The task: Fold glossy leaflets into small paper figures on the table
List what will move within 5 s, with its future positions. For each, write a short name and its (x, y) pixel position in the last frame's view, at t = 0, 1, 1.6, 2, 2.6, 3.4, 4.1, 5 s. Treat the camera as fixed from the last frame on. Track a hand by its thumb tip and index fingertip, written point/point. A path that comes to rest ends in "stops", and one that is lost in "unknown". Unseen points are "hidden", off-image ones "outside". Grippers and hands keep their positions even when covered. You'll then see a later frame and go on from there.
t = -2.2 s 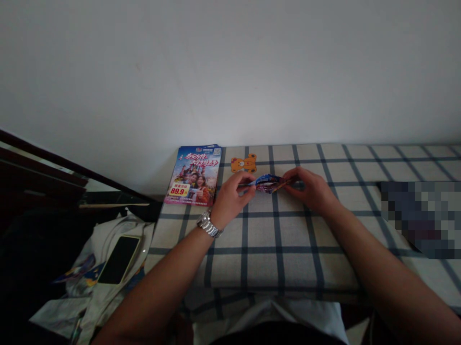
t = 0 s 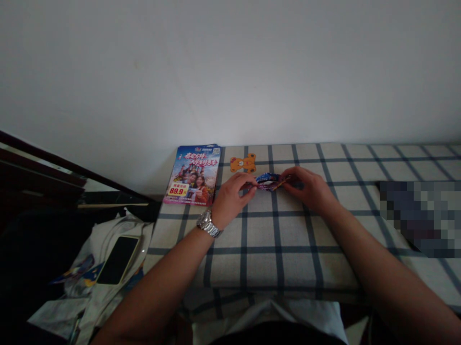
right hand: (283, 185)/(282, 179) (282, 180)/(280, 178) (279, 186)/(278, 180) (278, 185)/(278, 179) (280, 181)/(279, 180) (275, 194)/(272, 192) stops

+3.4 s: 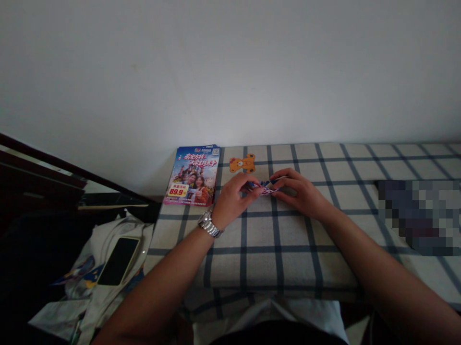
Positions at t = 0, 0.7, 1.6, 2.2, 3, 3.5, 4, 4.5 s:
folded glossy paper boat: (265, 188) (265, 189) (265, 186) (264, 185) (270, 179) (272, 180) (276, 193) (275, 191)
left hand: (262, 189)/(260, 187) (260, 187)/(259, 185) (262, 191)/(261, 184) (260, 190)/(260, 179) (256, 189)/(258, 179) (254, 183)/(256, 176) (260, 191)/(269, 176) (261, 189)/(261, 187)
right hand: (275, 194)/(271, 192) (275, 193)/(271, 190) (276, 192)/(274, 192) (275, 192)/(274, 192) (290, 175)/(287, 174) (291, 178)/(287, 180) (283, 194)/(282, 199) (290, 185)/(277, 187)

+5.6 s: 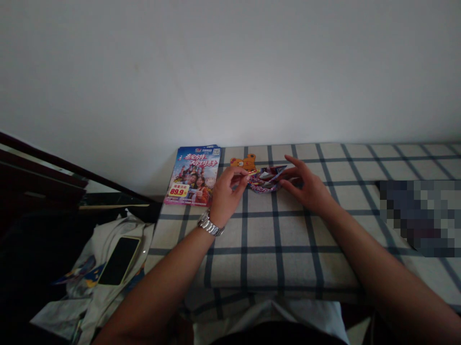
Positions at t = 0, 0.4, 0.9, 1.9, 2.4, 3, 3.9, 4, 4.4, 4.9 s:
left hand: (250, 177)/(248, 175) (251, 178)/(249, 176) (250, 177)/(247, 175) (250, 178)/(250, 178) (250, 181)/(252, 179) (250, 183)/(253, 180) (252, 182)/(254, 180) (254, 183)/(255, 180) (262, 194)/(263, 177) (261, 192)/(262, 176)
right hand: (281, 183)/(284, 157) (283, 179)/(284, 162) (284, 178)/(286, 165) (284, 177)/(284, 166) (286, 175)/(283, 169) (285, 176)/(283, 169) (284, 176)/(281, 173) (285, 174)/(283, 173) (287, 172)/(284, 175) (277, 196)/(277, 172)

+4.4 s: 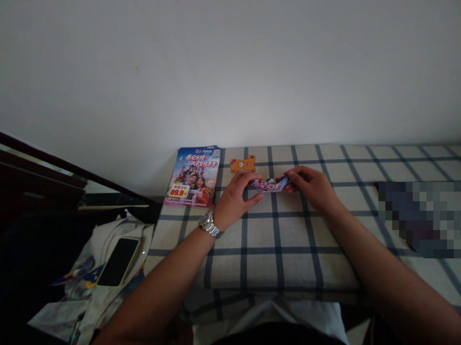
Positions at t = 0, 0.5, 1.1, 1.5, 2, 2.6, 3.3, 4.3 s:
folded glossy paper boat: (270, 185) (266, 184) (265, 185) (267, 185) (284, 170) (314, 156) stops
left hand: (262, 195)/(263, 178) (261, 193)/(262, 177) (262, 193)/(261, 180) (262, 193)/(262, 178) (259, 191)/(258, 172) (259, 191)/(260, 181) (259, 191)/(262, 185) (248, 185)/(251, 177)
right hand: (287, 173)/(284, 176) (277, 197)/(277, 173) (277, 193)/(273, 180) (277, 195)/(272, 178) (288, 178)/(287, 168) (318, 165)/(314, 160) (301, 169)/(300, 165) (280, 188)/(278, 189)

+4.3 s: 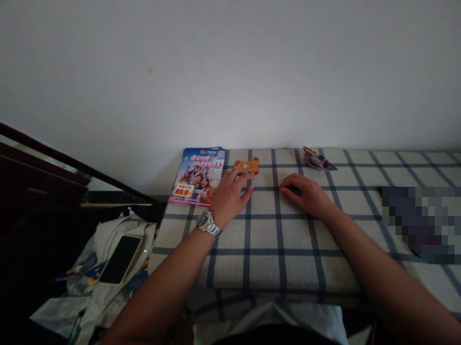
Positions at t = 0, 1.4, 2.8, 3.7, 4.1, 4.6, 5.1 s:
colorful glossy leaflet: (199, 176) (201, 176) (249, 190) (265, 195) (270, 194) (270, 193) (274, 190)
left hand: (252, 186)/(255, 178) (220, 172)/(220, 171) (266, 204)/(266, 197) (265, 200)/(266, 183) (265, 199)/(266, 181) (265, 200)/(266, 181) (270, 214)/(275, 197)
right hand: (283, 190)/(281, 191) (284, 190)/(280, 191) (281, 191)/(272, 177) (280, 191)/(274, 179) (276, 200)/(270, 181) (276, 201)/(269, 181) (280, 198)/(275, 178)

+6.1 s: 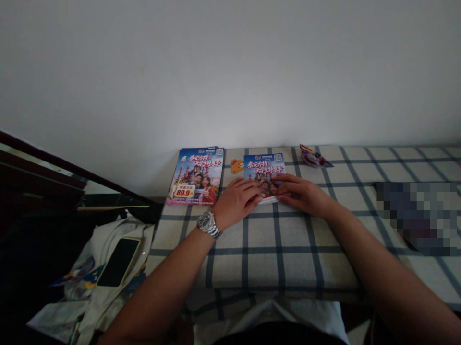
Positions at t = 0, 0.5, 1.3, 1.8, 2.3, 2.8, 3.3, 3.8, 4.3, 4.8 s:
colorful glossy leaflet: (265, 186) (265, 188) (264, 191) (265, 194) (267, 199) stops
left hand: (262, 198)/(264, 197) (262, 199)/(263, 192) (259, 195)/(261, 191) (258, 196)/(259, 191) (257, 197)/(261, 189) (256, 195)/(259, 180) (257, 195)/(259, 180) (256, 196)/(258, 184) (254, 193)/(258, 185) (252, 193)/(256, 183)
right hand: (280, 199)/(276, 197) (281, 195)/(279, 193) (279, 195)/(277, 190) (279, 196)/(278, 192) (277, 194)/(278, 192) (276, 193)/(274, 185) (276, 192)/(276, 182) (277, 192)/(277, 183) stops

